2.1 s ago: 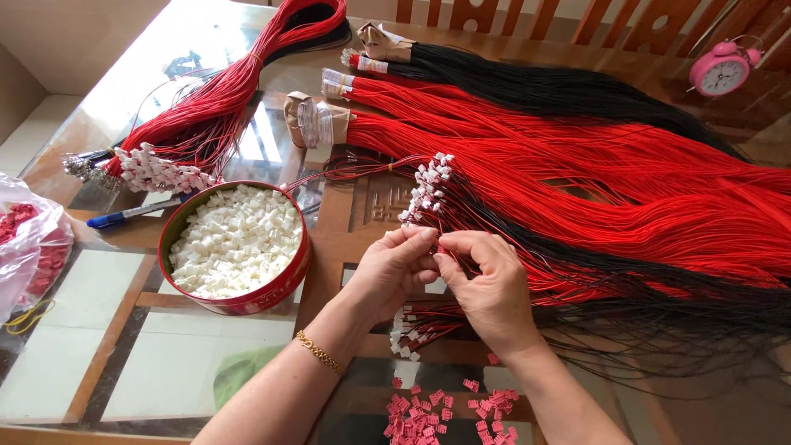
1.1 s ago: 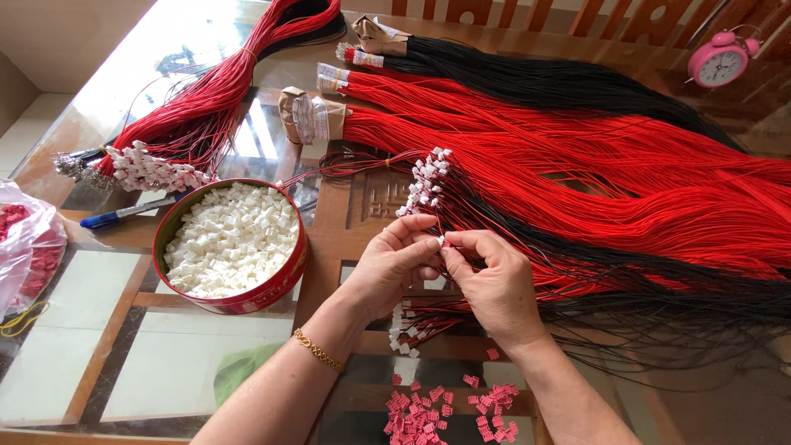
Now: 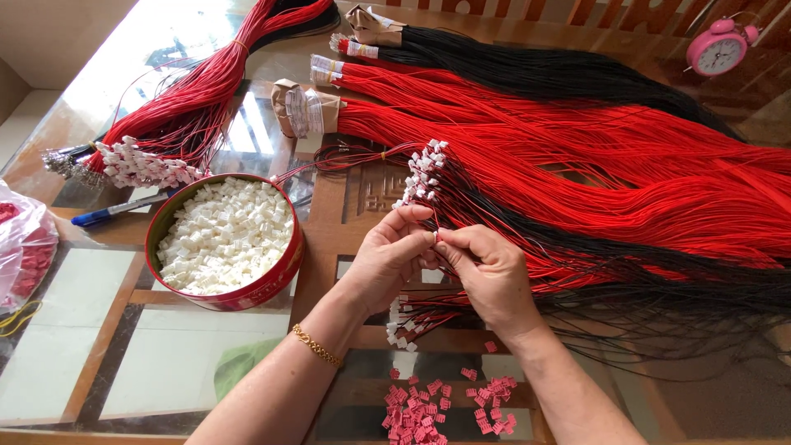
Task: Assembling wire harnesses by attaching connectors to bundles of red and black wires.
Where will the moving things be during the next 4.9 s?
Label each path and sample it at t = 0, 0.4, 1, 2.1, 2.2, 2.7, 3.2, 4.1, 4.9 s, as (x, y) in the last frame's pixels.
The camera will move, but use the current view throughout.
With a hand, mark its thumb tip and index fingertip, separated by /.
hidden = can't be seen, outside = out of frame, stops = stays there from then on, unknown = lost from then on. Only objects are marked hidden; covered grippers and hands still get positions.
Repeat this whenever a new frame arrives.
red and black wire pair with white connector: (436, 235) (442, 256) hidden hidden hidden hidden hidden hidden hidden
red and black wire pair with white connector: hidden hidden (448, 232) (437, 237) (436, 238) (425, 230) (429, 233) (435, 240) (408, 298)
small pink clip: hidden hidden hidden (464, 250) (452, 244) (435, 238) (434, 236) hidden hidden
left hand: (429, 235)/(428, 212) (442, 254)/(445, 223) (434, 228)/(436, 223) (424, 230)/(432, 220) (424, 230)/(429, 213) (423, 230)/(424, 212) (427, 230)/(426, 213) (428, 238)/(425, 213) (421, 221)/(417, 206)
right hand: (431, 245)/(432, 239) (442, 263)/(444, 252) (463, 241)/(455, 237) (469, 257)/(464, 245) (456, 251)/(452, 231) (432, 246)/(434, 234) (431, 247)/(435, 236) (440, 249)/(435, 241) (425, 304)/(430, 294)

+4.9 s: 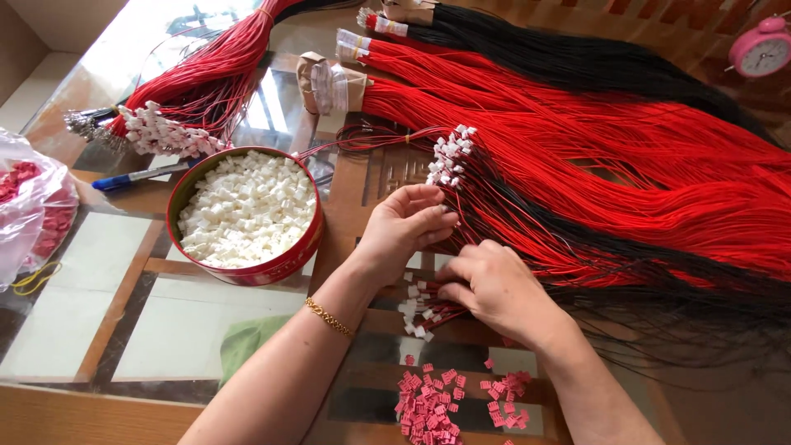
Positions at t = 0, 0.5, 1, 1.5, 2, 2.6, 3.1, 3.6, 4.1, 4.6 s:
red and black wire pair with white connector: hidden (450, 217) (457, 222) (458, 220) (452, 222) (451, 221) (451, 219) (453, 218) (456, 222) (428, 286)
small pink clip: hidden hidden (491, 356) (488, 314) (462, 222) (457, 226) (454, 221) hidden hidden hidden
left hand: (440, 208)/(436, 191) (441, 213)/(453, 212) (451, 217)/(455, 205) (449, 218)/(458, 214) (439, 219)/(443, 210) (445, 218)/(447, 210) (450, 221)/(447, 199) (450, 222)/(448, 197) (455, 221)/(454, 195) (446, 207)/(442, 195)
right hand: (440, 292)/(445, 282) (469, 248)/(467, 249) (499, 366)/(510, 359) (502, 330)/(497, 328) (462, 223)/(460, 217) (450, 234)/(453, 222) (449, 233)/(452, 221) (452, 230)/(451, 222) (452, 232)/(456, 225) (447, 284)/(451, 281)

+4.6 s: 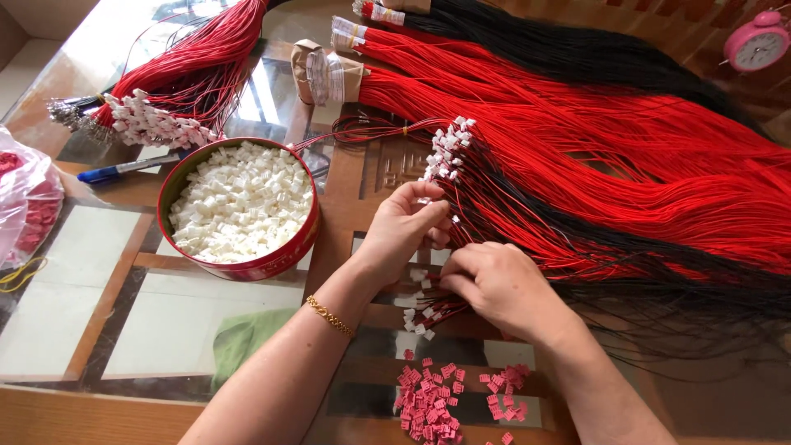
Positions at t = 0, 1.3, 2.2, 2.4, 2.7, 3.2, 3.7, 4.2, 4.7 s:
red and black wire pair with white connector: (455, 219) (462, 217) (464, 224) (465, 218) (458, 213) (451, 218) (446, 216) (449, 214) (456, 240)
small pink clip: hidden hidden (491, 376) (488, 369) (496, 285) (459, 222) (453, 222) hidden hidden
left hand: (445, 203)/(441, 192) (454, 213)/(461, 208) (456, 220)/(463, 207) (455, 217)/(464, 213) (447, 215)/(457, 209) (445, 219)/(441, 193) (446, 221)/(444, 196) (444, 219)/(442, 195) (454, 232)/(456, 201)
right hand: (445, 281)/(449, 278) (529, 333)/(520, 328) (489, 382)/(505, 371) (489, 375)/(504, 376) (503, 291)/(498, 286) (455, 235)/(456, 222) (446, 235)/(446, 222) (449, 228)/(447, 222) (453, 240)/(455, 232)

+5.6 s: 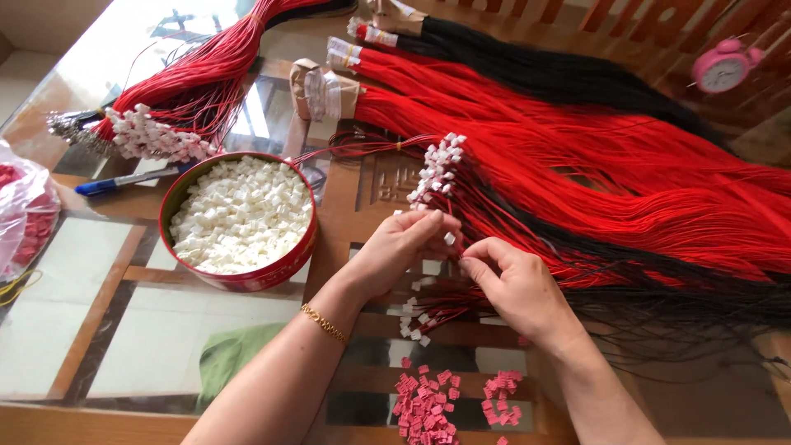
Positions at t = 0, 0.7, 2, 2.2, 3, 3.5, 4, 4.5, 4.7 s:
red and black wire pair with white connector: (449, 239) (454, 230) (456, 233) (455, 231) (454, 227) (449, 231) (445, 230) (444, 223) (445, 233)
small pink clip: hidden hidden (478, 342) (477, 341) (493, 257) (458, 234) (451, 233) hidden hidden
left hand: (438, 211)/(457, 220) (447, 224)/(452, 218) (450, 231)/(459, 227) (448, 229)/(455, 221) (446, 227)/(451, 219) (439, 226)/(439, 206) (440, 226)/(438, 207) (437, 224)/(435, 203) (441, 230)/(440, 205)
right hand: (466, 267)/(461, 265) (532, 334)/(521, 328) (507, 342)/(494, 330) (481, 350)/(480, 343) (494, 270)/(486, 252) (456, 247)/(453, 231) (448, 248)/(451, 225) (443, 234)/(442, 226) (447, 240)/(444, 231)

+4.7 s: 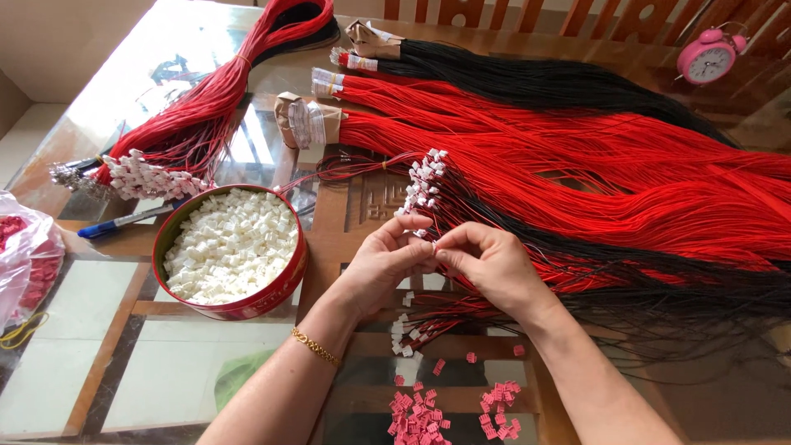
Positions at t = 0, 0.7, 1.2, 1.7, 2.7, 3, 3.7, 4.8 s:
red and black wire pair with white connector: (434, 248) (414, 295) hidden hidden hidden hidden hidden hidden
red and black wire pair with white connector: hidden (431, 236) (457, 259) (448, 248) (442, 248) (436, 248) (436, 250) hidden
small pink clip: hidden hidden hidden hidden (463, 260) (441, 253) (439, 252) hidden
left hand: (429, 246)/(428, 221) (420, 226)/(421, 220) (450, 256)/(454, 245) (440, 244)/(447, 237) (432, 247)/(439, 234) (430, 244)/(428, 223) (432, 245)/(428, 225) (431, 238)/(428, 224)
right hand: (435, 255)/(432, 246) (435, 299)/(441, 292) (464, 273)/(463, 263) (475, 360)/(482, 358) (465, 275)/(458, 254) (444, 266)/(443, 254) (435, 261)/(435, 254) (437, 275)/(438, 274)

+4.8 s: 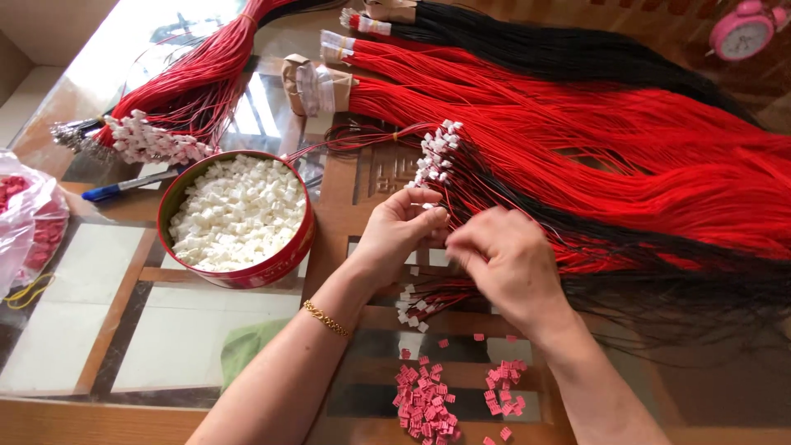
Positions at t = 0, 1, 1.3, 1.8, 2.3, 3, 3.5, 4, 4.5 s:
red and black wire pair with white connector: hidden (455, 221) (456, 219) (448, 218) (445, 218) (439, 213) (442, 215) (450, 229) hidden
small pink clip: (442, 342) (442, 342) (439, 343) (470, 231) (457, 223) (444, 224) hidden hidden hidden
left hand: (441, 211)/(438, 195) (452, 219)/(454, 214) (449, 221)/(455, 222) (441, 219)/(446, 211) (440, 212)/(436, 211) (440, 210)/(440, 196) (439, 210)/(439, 189) (452, 219)/(458, 195) (435, 202)/(440, 197)
right hand: (447, 248)/(448, 247) (445, 343)/(451, 338) (444, 343)/(450, 337) (468, 244)/(470, 229) (448, 237)/(451, 217) (439, 238)/(443, 226) (437, 232)/(438, 222) (446, 235)/(446, 227) (432, 289)/(440, 283)

